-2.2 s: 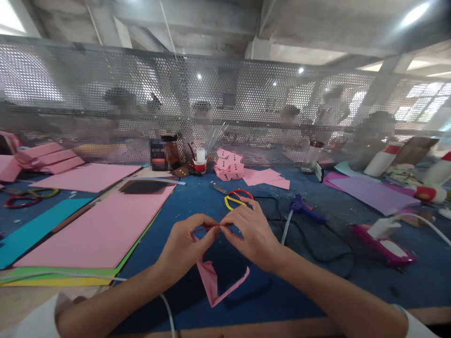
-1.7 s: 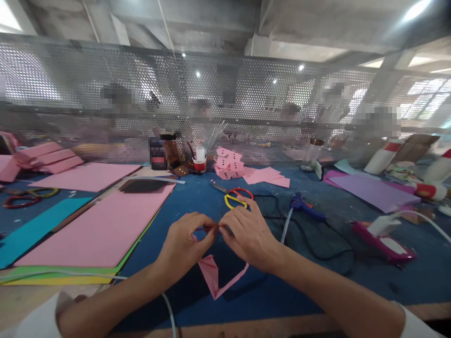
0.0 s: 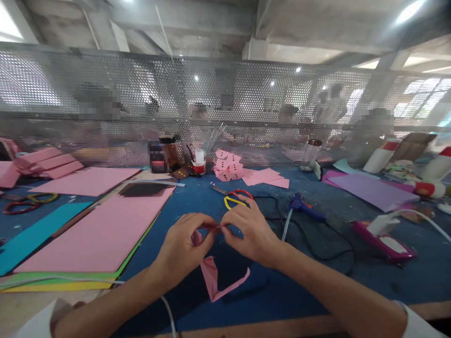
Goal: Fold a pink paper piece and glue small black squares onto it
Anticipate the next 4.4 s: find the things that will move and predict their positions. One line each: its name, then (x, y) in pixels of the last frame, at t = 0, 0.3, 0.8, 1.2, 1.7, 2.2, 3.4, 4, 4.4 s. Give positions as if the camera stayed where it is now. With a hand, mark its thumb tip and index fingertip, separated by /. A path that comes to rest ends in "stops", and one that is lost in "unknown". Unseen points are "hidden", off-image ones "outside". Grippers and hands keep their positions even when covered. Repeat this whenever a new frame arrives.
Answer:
pink paper glasses: (209, 273) (210, 274) (210, 273) (210, 270) (210, 270) (211, 270) (212, 269) (223, 258) (223, 262)
left hand: (213, 231)/(217, 228) (213, 230)/(216, 230) (215, 229)/(218, 226) (214, 226)/(218, 224) (213, 226)/(217, 223) (214, 226)/(218, 224) (214, 226)/(220, 224) (212, 221)/(220, 225) (215, 220)/(225, 226)
right hand: (227, 228)/(223, 229) (225, 229)/(222, 230) (228, 222)/(227, 227) (227, 220)/(224, 222) (228, 219)/(228, 222) (227, 221)/(223, 221) (228, 216)/(228, 220) stops

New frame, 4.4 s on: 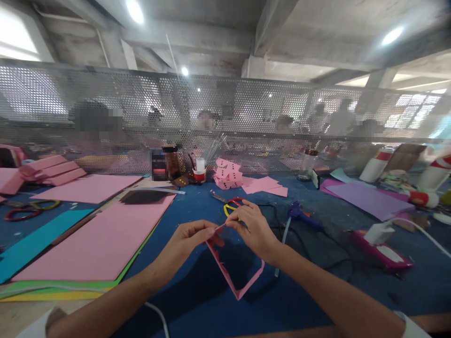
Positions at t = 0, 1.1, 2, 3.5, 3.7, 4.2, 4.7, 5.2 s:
pink paper glasses: (223, 269) (224, 271) (223, 268) (213, 220) (216, 220) (215, 217) (211, 218) (213, 221)
left hand: (216, 227)/(225, 233) (216, 227)/(226, 233) (211, 227)/(222, 231) (197, 204)/(207, 203) (200, 208)/(204, 199) (205, 217)/(205, 218) (200, 220)/(200, 220) (203, 222)/(202, 222)
right hand: (228, 223)/(229, 225) (229, 221)/(229, 224) (235, 214)/(228, 217) (233, 220)/(231, 220) (235, 218)/(233, 218) (237, 215)/(231, 207) (244, 204)/(242, 198) (308, 219)/(306, 211)

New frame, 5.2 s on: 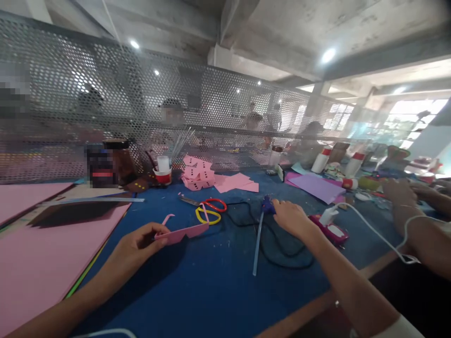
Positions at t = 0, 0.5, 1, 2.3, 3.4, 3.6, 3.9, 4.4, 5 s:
pink paper glasses: (184, 233) (180, 234) (173, 231) (173, 233) (174, 233) (174, 233) (174, 233) (175, 233) (169, 226)
blue hot glue gun: (268, 207) (264, 201) (223, 222) (211, 241) (209, 241) (209, 241) (208, 241) (208, 243) (257, 199)
left hand: (170, 238)/(170, 236) (162, 241)/(160, 243) (152, 234)/(153, 239) (155, 236)/(155, 242) (154, 238)/(155, 243) (155, 237)/(154, 243) (154, 237)/(155, 244) (154, 238)/(155, 242) (151, 233)/(155, 233)
right hand: (279, 214)/(276, 205) (268, 207)/(266, 197) (217, 237)/(218, 233) (211, 253)/(222, 249) (210, 253)/(220, 247) (210, 254)/(222, 248) (210, 253)/(222, 248) (209, 256)/(218, 248) (259, 204)/(261, 196)

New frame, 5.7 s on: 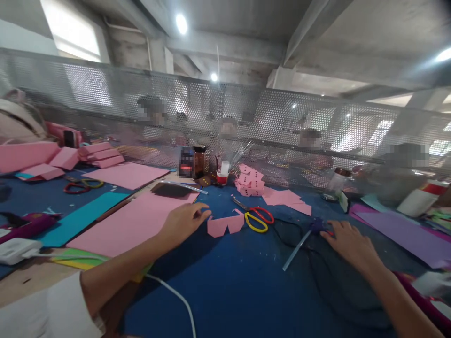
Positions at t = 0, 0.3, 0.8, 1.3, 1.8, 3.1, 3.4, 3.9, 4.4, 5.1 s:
blue hot glue gun: (318, 226) (327, 231) stops
black paper sheet: (171, 191) (169, 188) (175, 180) (245, 254) (251, 262) (259, 277) (260, 277) (260, 277) (259, 271) (259, 272)
left hand: (208, 212)/(209, 207) (186, 195)/(189, 190) (175, 174)/(176, 172) (237, 225)/(236, 225) (236, 232)/(231, 232) (233, 248)/(225, 242) (235, 248)/(226, 243) (236, 247)/(225, 243) (240, 243)/(231, 241) (238, 245)/(226, 243)
right hand: (324, 230)/(328, 223) (314, 224)/(313, 218) (305, 221)/(299, 218) (257, 235)/(257, 243) (257, 241)/(258, 250) (256, 247)/(264, 259) (256, 247)/(267, 259) (257, 247)/(270, 260) (257, 245)/(268, 258) (258, 244)/(264, 258)

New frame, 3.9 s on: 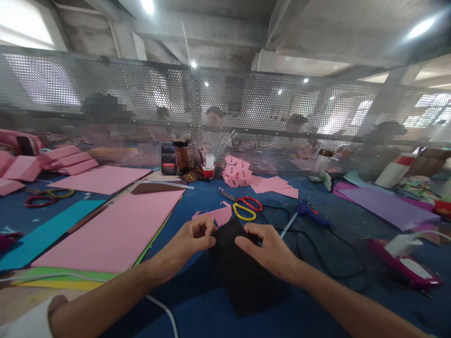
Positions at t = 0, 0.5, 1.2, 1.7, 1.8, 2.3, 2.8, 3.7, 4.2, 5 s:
pink paper glasses: (216, 215) (216, 215) (216, 215) (216, 215) (216, 215) (216, 215) (216, 215) (216, 215) (216, 215) (212, 205)
black paper sheet: (245, 266) (245, 260) (245, 262) (245, 261) (246, 260) (245, 258) (246, 256) (246, 251) (251, 238) (258, 233)
left hand: (219, 241)/(207, 238) (222, 236)/(214, 235) (221, 239)/(209, 237) (220, 239)/(212, 237) (220, 238)/(212, 236) (215, 228)/(216, 236) (216, 234)/(213, 238) (211, 222)/(210, 228) (224, 253)/(218, 257) (201, 204)/(207, 198)
right hand: (240, 238)/(254, 248) (241, 236)/(252, 247) (241, 235)/(248, 247) (242, 234)/(252, 245) (242, 234)/(252, 245) (243, 232)/(242, 239) (243, 231)/(248, 241) (248, 225)/(253, 236) (257, 212)/(259, 223) (260, 207)/(265, 220)

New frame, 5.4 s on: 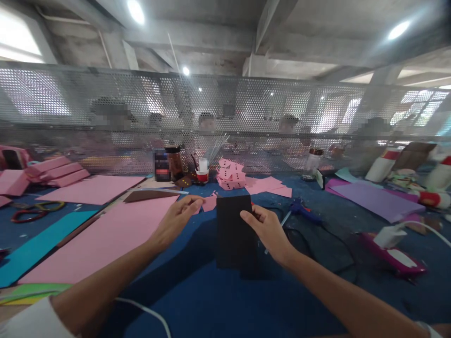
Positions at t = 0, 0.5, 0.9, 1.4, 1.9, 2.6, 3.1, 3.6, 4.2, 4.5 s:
pink paper glasses: (206, 204) (188, 206) stops
black paper sheet: (235, 232) (205, 226) (203, 228) (203, 234) (211, 247) (193, 247) (186, 239) stops
red and yellow scissors: (233, 206) (233, 206) (235, 208) (264, 205) (241, 216) (243, 227) (242, 234) stops
left hand: (200, 204)/(206, 201) (205, 221)/(211, 216) (202, 224)/(210, 217) (203, 229)/(207, 224) (213, 241)/(217, 235) (204, 226)/(209, 222) (196, 218)/(202, 210) (193, 216)/(200, 207) (194, 219)/(201, 211) (194, 220)/(202, 211)
right hand: (245, 212)/(243, 219) (245, 205)/(243, 208) (240, 211)/(240, 204) (264, 209)/(271, 206) (235, 230)/(239, 220) (243, 245)/(238, 232) (250, 244)/(249, 239) (250, 247)/(251, 242) stops

